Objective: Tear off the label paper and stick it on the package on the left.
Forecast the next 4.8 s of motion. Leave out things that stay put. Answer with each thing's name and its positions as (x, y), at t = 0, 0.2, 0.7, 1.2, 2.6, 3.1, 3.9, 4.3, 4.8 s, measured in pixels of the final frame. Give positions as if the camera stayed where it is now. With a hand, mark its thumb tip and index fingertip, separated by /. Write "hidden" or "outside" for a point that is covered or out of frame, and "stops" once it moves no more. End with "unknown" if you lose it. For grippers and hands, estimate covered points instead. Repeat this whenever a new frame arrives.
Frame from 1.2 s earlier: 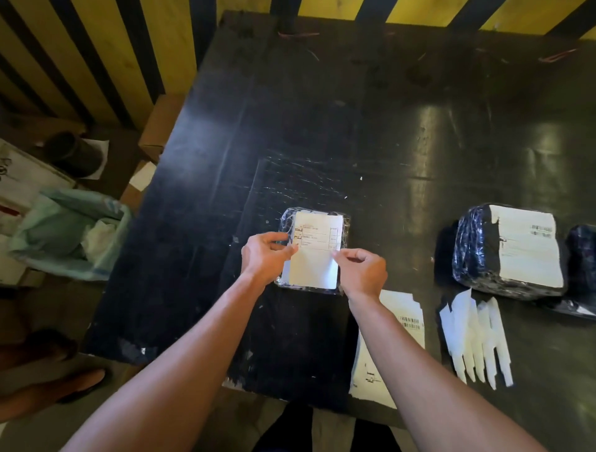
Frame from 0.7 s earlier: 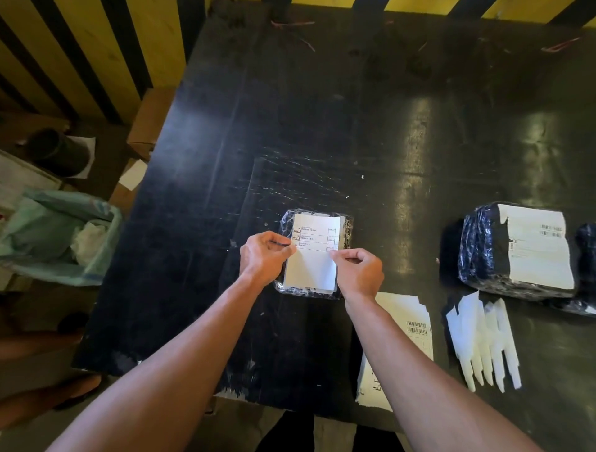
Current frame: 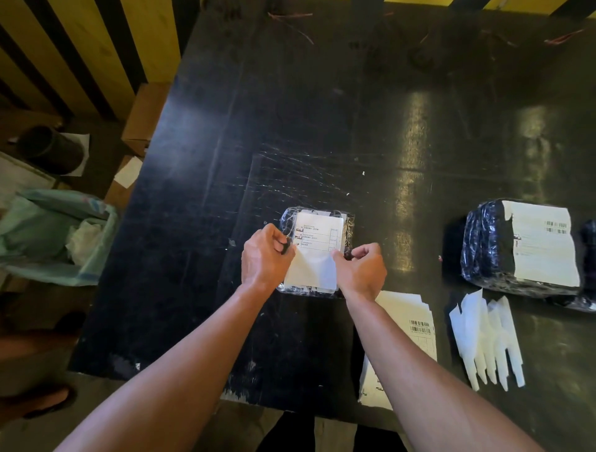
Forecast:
left hand: (292, 246)/(283, 244) (299, 270)/(303, 250) (304, 283)/(304, 251) (305, 283)/(303, 251) (310, 299)/(309, 261) (295, 317)/(299, 271) (310, 290)/(320, 252) (298, 263)/(297, 227) (299, 232)/(293, 202)
right hand: (335, 250)/(351, 254) (328, 265)/(330, 251) (317, 250)/(326, 216) (313, 273)/(316, 236) (319, 311)/(327, 270) (313, 309)/(323, 266) stops

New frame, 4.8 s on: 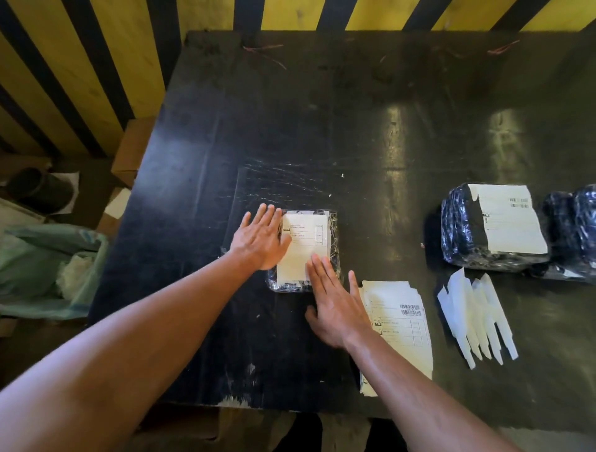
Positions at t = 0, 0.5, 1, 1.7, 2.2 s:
black plastic-wrapped package: (303, 251) (303, 251) (302, 250) (415, 210) (533, 209)
white shipping label: (304, 248) (304, 248) (303, 248) (416, 205) (536, 206)
left hand: (286, 231)/(279, 205) (303, 218)/(293, 197) (282, 260)/(274, 253) (387, 219)/(373, 214) (502, 224)/(485, 207)
right hand: (309, 303)/(313, 257) (310, 302)/(312, 257) (317, 254)/(337, 246) (443, 215)/(465, 195) (569, 223)/(580, 201)

